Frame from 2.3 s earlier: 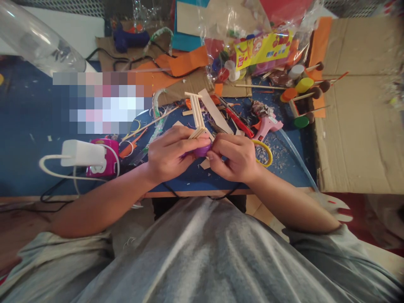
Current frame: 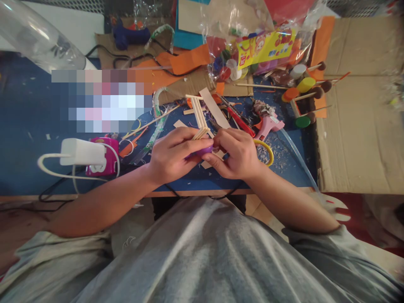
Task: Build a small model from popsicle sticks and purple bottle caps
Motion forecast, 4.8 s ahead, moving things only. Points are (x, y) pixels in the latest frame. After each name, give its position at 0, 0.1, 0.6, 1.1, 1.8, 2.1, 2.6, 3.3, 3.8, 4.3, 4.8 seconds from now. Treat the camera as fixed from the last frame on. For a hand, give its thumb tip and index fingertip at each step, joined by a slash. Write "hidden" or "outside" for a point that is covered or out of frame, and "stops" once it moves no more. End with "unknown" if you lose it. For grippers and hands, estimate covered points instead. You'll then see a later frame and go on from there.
popsicle stick model with purple caps: (200, 137) (200, 137) (199, 139) (200, 140) (189, 130) (195, 136) stops
left hand: (207, 153)/(213, 143) (206, 152)/(214, 143) (207, 157)/(218, 143) (206, 154)/(216, 141) (208, 151)/(207, 128) (208, 157)/(210, 134) (206, 155)/(213, 140) (210, 161)/(212, 132) (209, 160)/(212, 131) stops
right hand: (199, 156)/(215, 155) (201, 154)/(217, 156) (207, 157)/(218, 164) (205, 159)/(217, 172) (210, 152)/(210, 146) (207, 148)/(209, 145) (208, 147)/(213, 152) (217, 143)/(211, 143) (208, 150)/(213, 151) (207, 151)/(212, 153) (209, 153)/(214, 154)

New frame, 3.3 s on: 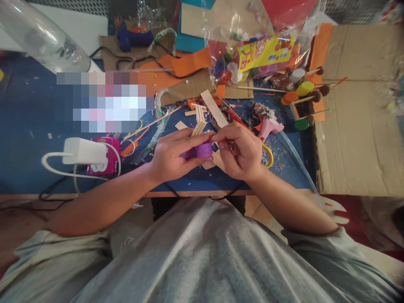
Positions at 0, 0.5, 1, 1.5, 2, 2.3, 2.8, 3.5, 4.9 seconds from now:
popsicle stick model with purple caps: (198, 138) (198, 137) (198, 137) (199, 137) (199, 138) (198, 136) (193, 132) (196, 133) (198, 140)
pink hot glue gun: (268, 122) (268, 122) (268, 122) (268, 122) (268, 122) (268, 122) (268, 122) (268, 122) (322, 90)
left hand: (211, 162)/(213, 134) (211, 160)/(214, 132) (209, 158)/(215, 134) (211, 158)/(215, 135) (207, 154)/(216, 137) (211, 155)/(212, 136) (210, 154)/(207, 133) (209, 152)/(210, 135) (208, 159)/(202, 148)
right hand: (218, 144)/(213, 144) (209, 150)/(214, 152) (209, 151)/(213, 154) (210, 154)/(215, 154) (208, 152)/(205, 149) (219, 142)/(217, 143) (237, 127)/(232, 138) (292, 133)/(286, 136) (310, 108)/(305, 111)

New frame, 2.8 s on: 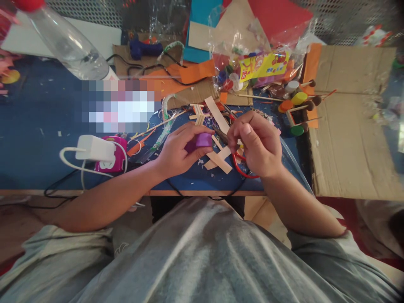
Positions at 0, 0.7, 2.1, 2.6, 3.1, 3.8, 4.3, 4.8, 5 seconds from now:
popsicle stick model with purple caps: (199, 132) (202, 134) (204, 139) (200, 136) (199, 130) (203, 133) (203, 136) (205, 141) (205, 141)
pink hot glue gun: (268, 120) (268, 120) (316, 99) hidden (312, 87) (255, 122) (248, 130) (243, 135) (243, 135)
left hand: (215, 153)/(212, 134) (213, 151)/(215, 136) (212, 158)/(208, 147) (213, 160)/(208, 138) (206, 142)/(208, 129) (214, 150)/(209, 128) (213, 150)/(211, 128) (214, 155)/(210, 140) (214, 155)/(210, 141)
right hand: (242, 126)/(235, 138) (289, 136)/(284, 140) (304, 114)/(300, 118) outside (252, 107)/(250, 105) (213, 148)/(221, 139) (209, 147)/(220, 145) (208, 152)/(218, 154) (210, 152)/(214, 150)

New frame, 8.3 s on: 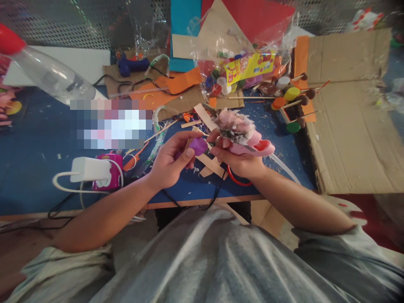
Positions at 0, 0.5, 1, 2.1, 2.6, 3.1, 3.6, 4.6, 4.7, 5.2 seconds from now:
pink hot glue gun: (243, 137) (235, 142) (235, 141) (236, 141) (242, 138) (259, 121) (242, 140) (249, 129) (245, 130) (238, 136)
left hand: (195, 153)/(201, 137) (200, 158)/(204, 144) (201, 159)/(204, 142) (199, 156)/(204, 146) (197, 154)/(202, 141) (194, 146)/(194, 137) (201, 157)/(196, 141) (197, 148)/(195, 136) (198, 151)/(195, 137) (204, 159)/(198, 142)
right hand: (209, 150)/(219, 150) (201, 158)/(206, 151) (202, 158)/(203, 146) (204, 156)/(211, 152) (204, 153)/(217, 154) (223, 133)/(233, 135) (203, 150)/(215, 149) (214, 135)/(226, 140) (210, 139)/(223, 143) (207, 145)/(221, 146)

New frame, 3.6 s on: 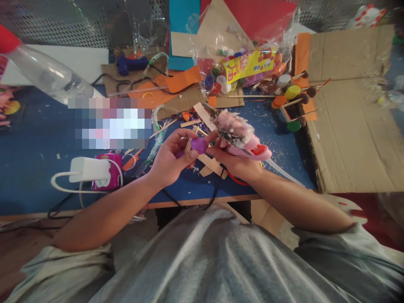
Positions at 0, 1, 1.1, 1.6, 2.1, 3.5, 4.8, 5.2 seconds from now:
popsicle stick model with purple caps: (194, 145) (193, 141) (192, 141) (193, 145) (187, 141) (174, 133) (172, 128) (174, 127)
pink hot glue gun: (241, 139) (248, 127) (244, 129) (237, 135) (240, 132) (232, 137) (235, 121) (230, 127)
left hand: (200, 157)/(195, 140) (196, 148)/(194, 135) (197, 150)/(194, 136) (204, 159)/(197, 141) (184, 146)/(192, 139) (182, 143)/(180, 122) (179, 134)/(176, 120) (178, 134)/(177, 119)
right hand: (202, 150)/(215, 148) (213, 134)/(225, 139) (209, 138)/(223, 142) (206, 144)/(220, 145) (211, 145)/(220, 146) (205, 151)/(209, 143) (212, 153)/(209, 134) (218, 138)/(219, 140)

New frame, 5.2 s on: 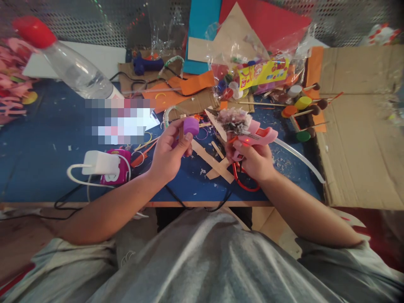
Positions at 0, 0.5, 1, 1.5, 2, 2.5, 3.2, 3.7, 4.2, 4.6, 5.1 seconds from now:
pink hot glue gun: (244, 132) (244, 140) (244, 141) (243, 140) (242, 141) (241, 140) (242, 142) (244, 140) (242, 141) (243, 142) (245, 140)
left hand: (192, 135)/(191, 120) (193, 137)/(193, 122) (196, 141)/(191, 123) (194, 143)/(190, 124) (195, 144)/(190, 124) (193, 142)/(190, 123) (194, 142)/(190, 123) (195, 144)/(192, 125) stops
right hand: (232, 142)/(230, 143) (218, 150)/(218, 138) (218, 151)/(215, 139) (218, 150)/(213, 141) (218, 149)/(213, 140) (219, 149)/(213, 139) (218, 150)/(213, 142) (220, 147)/(214, 139) (217, 149)/(214, 140) (218, 150)/(215, 144) (220, 148)/(216, 140)

